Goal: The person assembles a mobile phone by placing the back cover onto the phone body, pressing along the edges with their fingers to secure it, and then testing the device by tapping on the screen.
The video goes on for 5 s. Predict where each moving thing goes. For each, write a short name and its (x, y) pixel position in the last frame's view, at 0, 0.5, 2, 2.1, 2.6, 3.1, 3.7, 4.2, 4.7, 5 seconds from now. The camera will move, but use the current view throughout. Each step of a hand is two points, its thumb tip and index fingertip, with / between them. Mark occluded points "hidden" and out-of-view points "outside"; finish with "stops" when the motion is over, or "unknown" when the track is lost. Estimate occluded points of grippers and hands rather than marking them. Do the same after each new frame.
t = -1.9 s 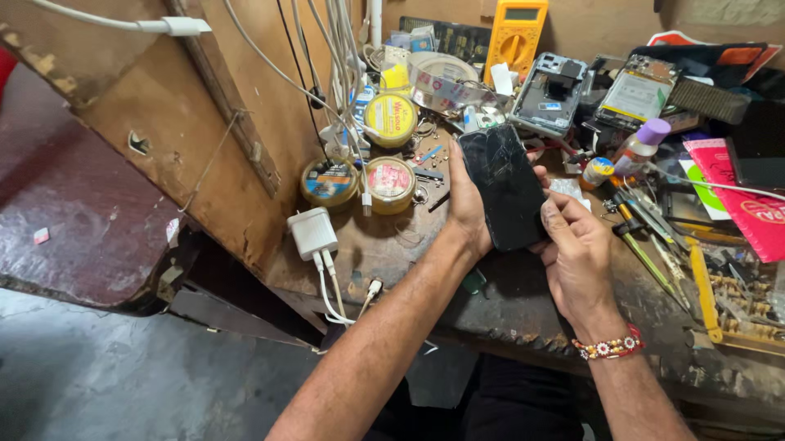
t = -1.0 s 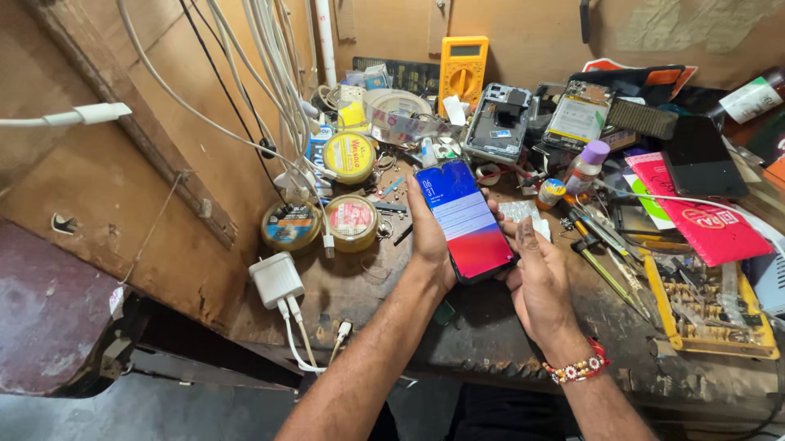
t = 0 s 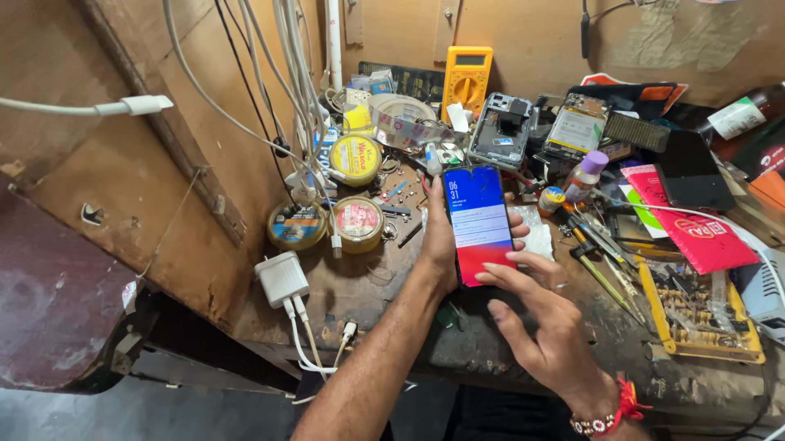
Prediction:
right hand: (493, 302)/(490, 266) (551, 246)/(559, 210) (545, 252)/(543, 229) (544, 252)/(543, 229) (522, 261)/(536, 226) (484, 279)/(494, 227) (546, 256)/(538, 238) (499, 280)/(481, 254) (525, 262)/(506, 248) (548, 256)/(527, 248)

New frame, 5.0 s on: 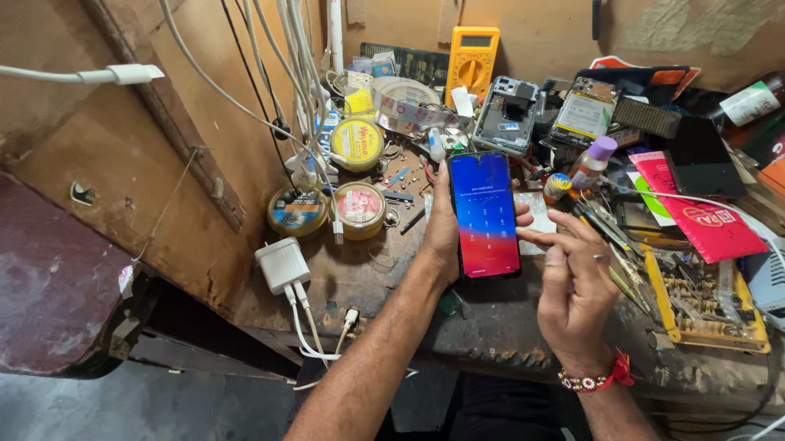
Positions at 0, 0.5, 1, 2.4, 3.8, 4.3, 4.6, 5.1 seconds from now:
blue smartphone: (485, 214) (485, 213) (483, 213) (491, 214) (528, 210) (512, 199) (507, 202) (499, 203)
left hand: (438, 163)/(510, 179) (433, 163)/(510, 177) (432, 164)/(509, 177) (421, 165)/(499, 173) (464, 164)/(513, 159) (453, 159)/(500, 156) (447, 157)/(487, 157) (456, 161)/(479, 170)
right hand: (556, 245)/(534, 236) (567, 245)/(547, 242) (537, 278)/(518, 266) (479, 255)/(534, 212) (538, 227)/(545, 218) (500, 235)/(526, 214) (498, 236)/(513, 216) (480, 240)/(505, 209)

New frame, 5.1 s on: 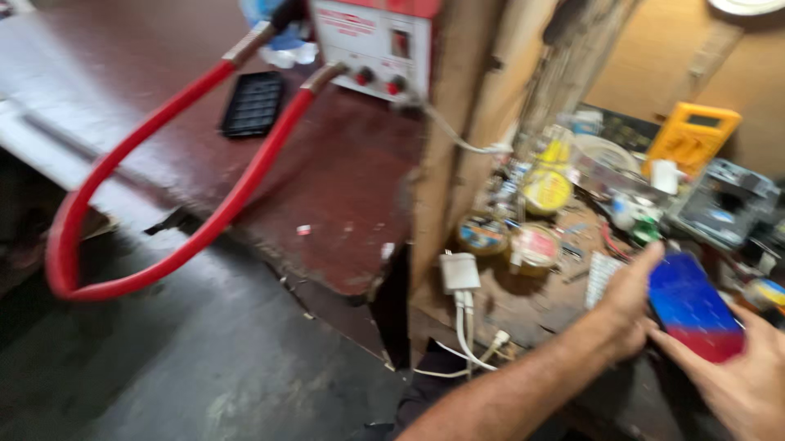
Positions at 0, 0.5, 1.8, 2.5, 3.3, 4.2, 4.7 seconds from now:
blue smartphone: (695, 307) (711, 317) (719, 335) (708, 341) (724, 369) (702, 290) (686, 283)
left hand: (656, 248)/(680, 265) (666, 253)/(688, 259) (671, 264)/(714, 253) (652, 256)/(690, 266) (683, 341)/(690, 344) (731, 289)/(715, 281) (698, 273)/(699, 270)
right hand: (658, 337)/(702, 316) (723, 341)/(744, 318) (764, 355)/(742, 337) (748, 356)/(727, 346) outside outside (776, 368)/outside

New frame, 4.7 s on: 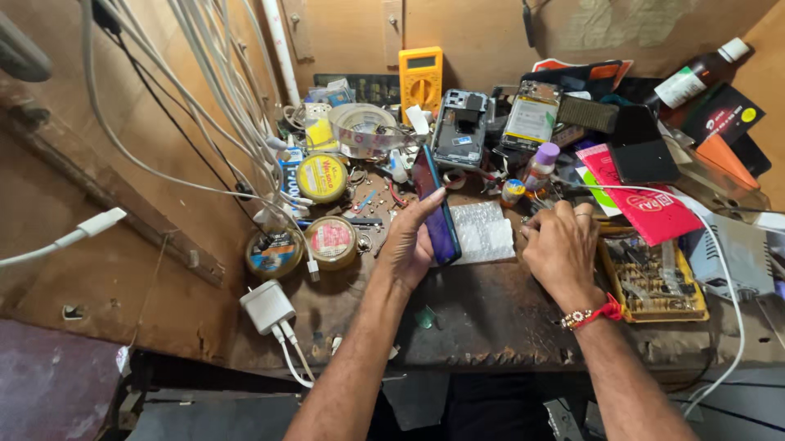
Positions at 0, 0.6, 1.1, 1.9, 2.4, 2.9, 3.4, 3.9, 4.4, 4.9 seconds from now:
right hand: (526, 231)/(533, 230) (520, 233)/(528, 229) (531, 205)/(535, 195) (536, 222)/(540, 221) (534, 219)/(539, 215) (529, 219)/(537, 207) (536, 209)/(541, 205) (530, 211)/(536, 207) stops

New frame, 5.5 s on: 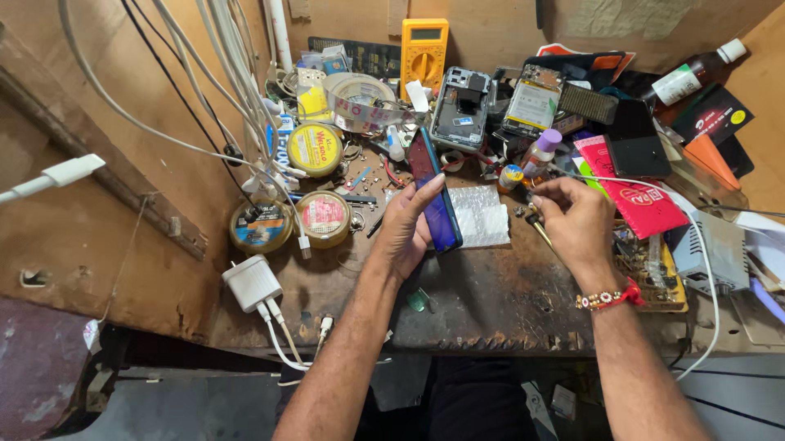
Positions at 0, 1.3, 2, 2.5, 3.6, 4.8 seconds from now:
blue smartphone: (433, 190) (480, 282) (496, 220) (506, 217) (466, 226) (460, 234)
bubble wrap packet: (473, 218) (473, 218) (436, 231) (462, 247) (452, 252) (453, 250)
left hand: (436, 182)/(443, 175) (480, 234)/(520, 307) (416, 230)/(379, 221) (416, 210)/(401, 207) (398, 211)/(408, 193) (414, 210)/(406, 179)
right hand: (537, 198)/(537, 190) (528, 252)/(509, 240) (548, 222)/(536, 213) (555, 223)/(545, 218) (481, 264)/(513, 223) (460, 273)/(502, 232)

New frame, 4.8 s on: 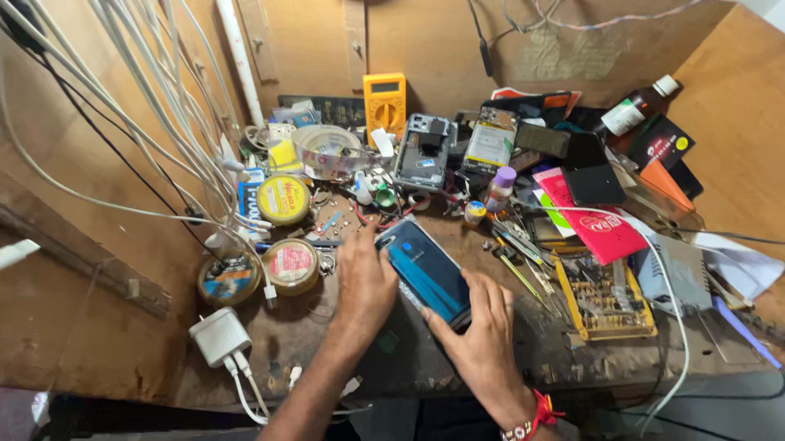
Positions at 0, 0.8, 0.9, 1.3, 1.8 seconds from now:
blue smartphone: (427, 273) (434, 268) (439, 271) (444, 283) (434, 269)
bubble wrap packet: (415, 292) (428, 299) (433, 305) stops
left hand: (383, 252)/(373, 223) (411, 244)/(403, 222) (411, 218)/(412, 206) (434, 199)/(435, 196) (453, 272)/(439, 263)
right hand: (429, 313)/(465, 270) (434, 304)/(471, 270) (435, 303)/(472, 270) (451, 301)/(484, 271) (491, 265)/(503, 255)

